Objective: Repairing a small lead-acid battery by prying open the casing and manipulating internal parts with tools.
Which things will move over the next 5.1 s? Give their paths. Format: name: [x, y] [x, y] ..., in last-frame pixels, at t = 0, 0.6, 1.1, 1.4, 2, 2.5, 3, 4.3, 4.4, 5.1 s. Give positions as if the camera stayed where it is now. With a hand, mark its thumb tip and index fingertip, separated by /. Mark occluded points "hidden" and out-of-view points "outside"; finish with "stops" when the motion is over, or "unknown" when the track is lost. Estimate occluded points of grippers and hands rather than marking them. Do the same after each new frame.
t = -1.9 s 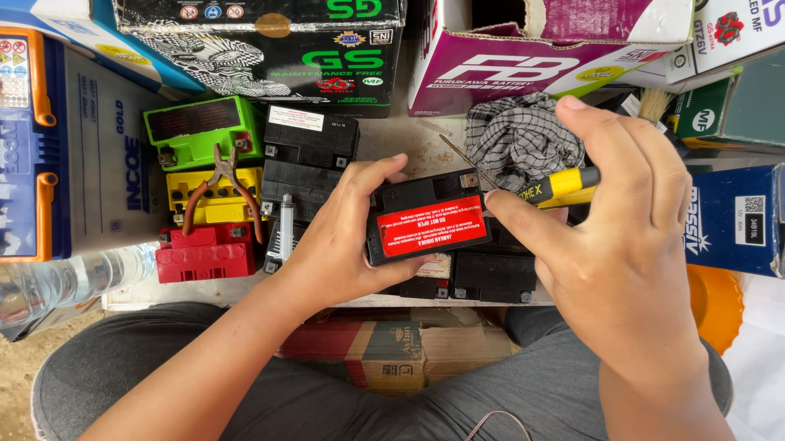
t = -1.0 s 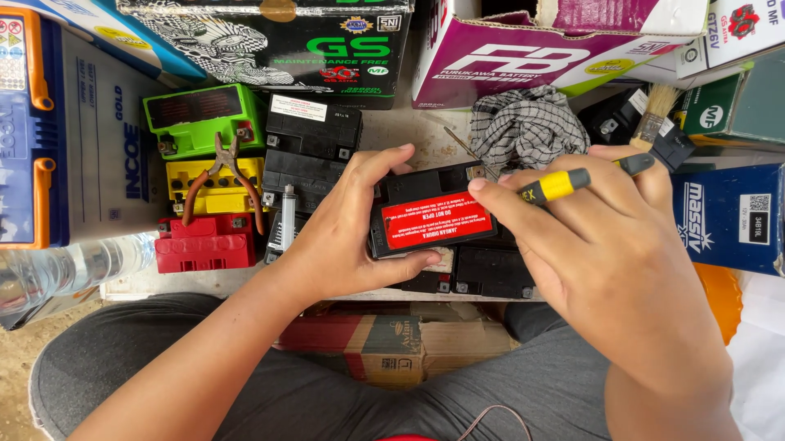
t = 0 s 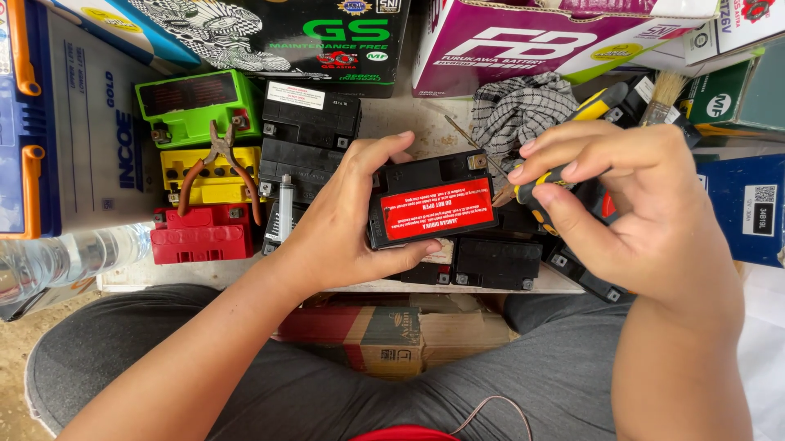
yellow and black cutting pliers: [540, 178] [528, 165] [559, 158] [559, 164] [586, 154] [455, 265] [314, 210] [323, 223] [322, 224] [389, 246]
left hand: [434, 247]/[406, 138] [435, 247]/[406, 140] [424, 245]/[409, 145] [426, 243]/[412, 147] [427, 241]/[390, 148] [445, 284]/[435, 239] [329, 226]/[299, 233] [305, 246]/[292, 250] [304, 244]/[291, 252] [380, 252]/[374, 270]
right hand: [545, 184]/[579, 175] [540, 178]/[594, 159] [548, 169]/[677, 45] [541, 183]/[624, 83] [594, 152]/[662, 136] [518, 264]/[511, 238] [462, 213]/[470, 163] [423, 248]/[426, 150] [423, 249]/[426, 151] [413, 255]/[408, 234]

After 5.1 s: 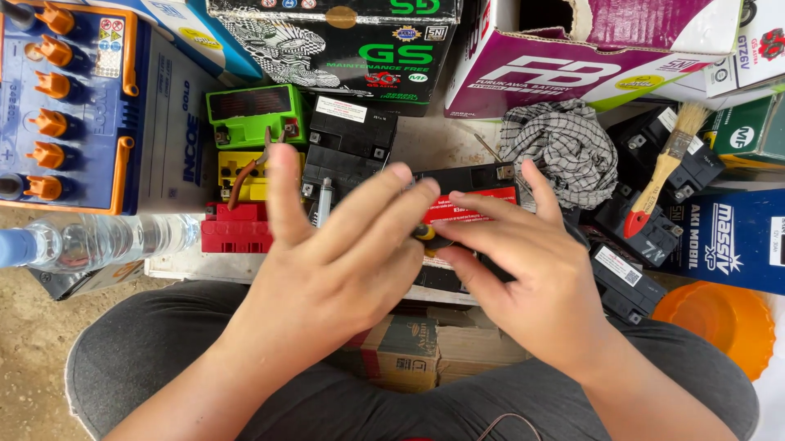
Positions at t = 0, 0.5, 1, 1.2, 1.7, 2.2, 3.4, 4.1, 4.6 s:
yellow and black cutting pliers: [423, 233] [407, 210] [381, 188] [380, 187] [383, 192] [389, 198] [372, 194] stops
left hand: [415, 237]/[408, 254] [393, 207]/[395, 143] [369, 185]/[368, 132] [367, 185]/[368, 132] [368, 188]/[371, 137] [387, 208]/[395, 166] [374, 192]/[369, 191] [374, 191]/[367, 186] [369, 189]/[361, 183]
right hand: [442, 247]/[439, 226] [460, 237]/[461, 220] [462, 221]/[462, 172] [465, 217]/[461, 179] [462, 219]/[461, 172] [462, 231]/[466, 162] [472, 247]/[477, 152] [475, 242]/[472, 182] [477, 235]/[474, 184]

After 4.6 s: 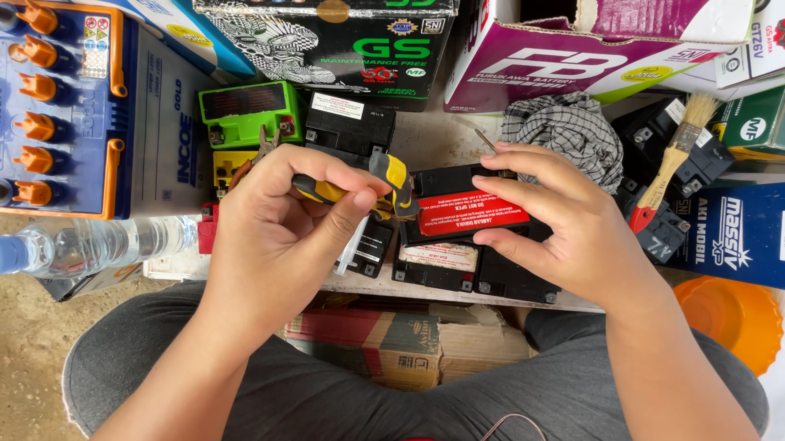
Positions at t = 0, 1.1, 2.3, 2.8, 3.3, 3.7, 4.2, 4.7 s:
battery cover with red warning label: [472, 212] [471, 218] [552, 190] [533, 256] [525, 262] stops
yellow and black cutting pliers: [368, 192] [351, 173] [348, 163] [354, 163] [345, 148] [356, 146] [351, 123] [359, 119]
flathead screwdriver with black and orange handle: [489, 145] [489, 145] [489, 145] [489, 145] [567, 199] [563, 204] [562, 201] [626, 170]
left hand: [368, 192]/[359, 187] [342, 168]/[323, 160] [334, 147]/[324, 115] [341, 147]/[334, 116] [334, 140]/[338, 100] [339, 131]/[344, 93] [350, 120]/[343, 96] [355, 131]/[349, 125]
right hand: [480, 236]/[477, 184] [490, 225]/[491, 220] [571, 195]/[578, 162] [533, 261]/[534, 240] [540, 235]/[552, 227] [565, 227]/[578, 210] [569, 236]/[577, 205] [641, 175]/[663, 141]

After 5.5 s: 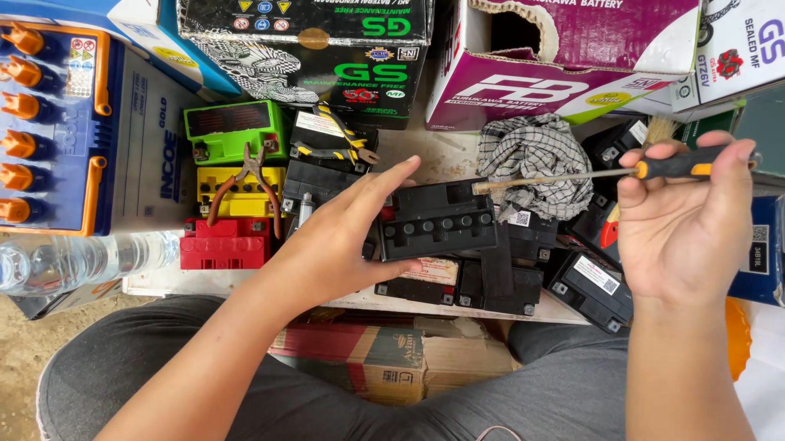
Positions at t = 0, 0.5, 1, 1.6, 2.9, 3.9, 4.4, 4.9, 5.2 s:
small black lead-acid battery: [438, 219] [457, 220] stops
flathead screwdriver with black and orange handle: [619, 173] [619, 189] [576, 227] [568, 204] [542, 197] [539, 201] [534, 200] [532, 204] [531, 205]
left hand: [416, 276]/[414, 162] [426, 267]/[433, 161] [432, 265]/[438, 172] [408, 219]/[435, 169] [407, 220]/[436, 173] stops
right hand: [746, 147]/[707, 144] [683, 166]/[726, 136] [613, 229]/[683, 189] [619, 202]/[681, 148] [597, 179]/[609, 159] [590, 181]/[604, 171] [587, 179]/[593, 173] [586, 184]/[591, 179] [584, 185]/[586, 182]

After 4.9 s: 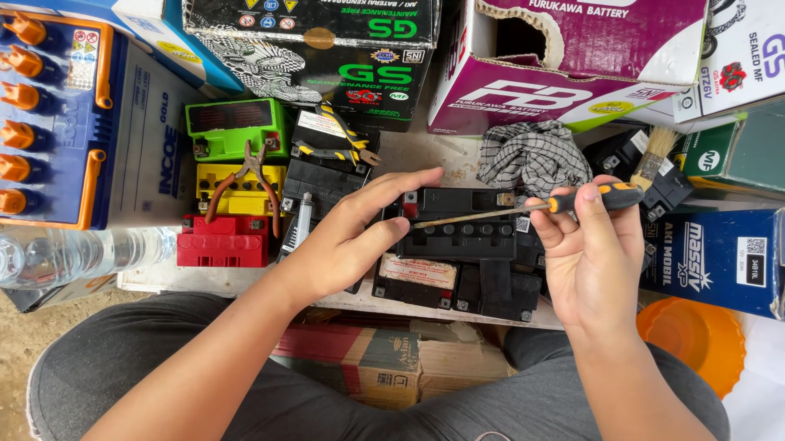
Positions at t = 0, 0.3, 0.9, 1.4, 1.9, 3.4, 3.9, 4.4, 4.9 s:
right hand: [588, 190]/[593, 185] [586, 191]/[588, 188] [585, 195]/[588, 192] [586, 196]/[590, 191] [584, 197]/[585, 198] stops

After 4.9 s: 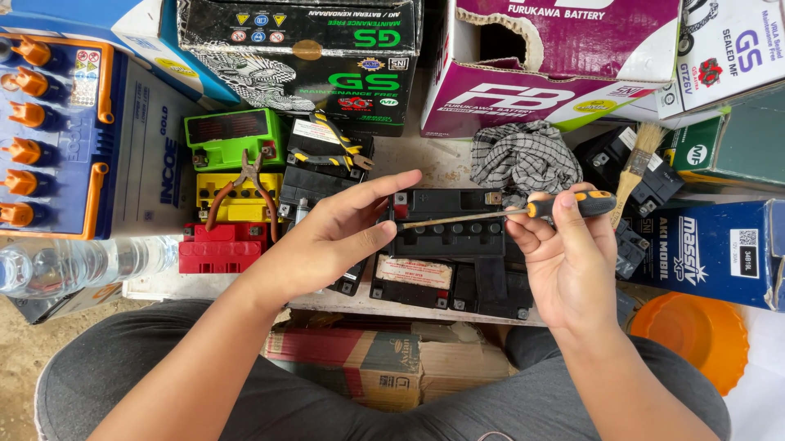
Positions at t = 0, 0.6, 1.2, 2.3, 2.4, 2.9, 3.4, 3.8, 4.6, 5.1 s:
flathead screwdriver with black and orange handle: [515, 212] [515, 213] [515, 210] [514, 222] [509, 222] [509, 220] [517, 214] [559, 187] [467, 330] [473, 315]
left hand: [393, 227]/[418, 179] [393, 226]/[415, 176] [396, 228]/[419, 179] [397, 222]/[417, 177] [393, 219]/[415, 174] [392, 218]/[413, 182] [394, 216]/[408, 204] [418, 231]/[420, 213] [460, 269]/[470, 260] [458, 273]/[465, 222]
right hand: [564, 198]/[566, 195] [565, 201]/[568, 196] [555, 198]/[572, 196] [536, 213]/[540, 215] [532, 215]/[534, 217] [530, 214]/[529, 217] [537, 208]/[538, 211] [560, 207]/[568, 189] [470, 272]/[466, 258] [494, 255]/[493, 247]

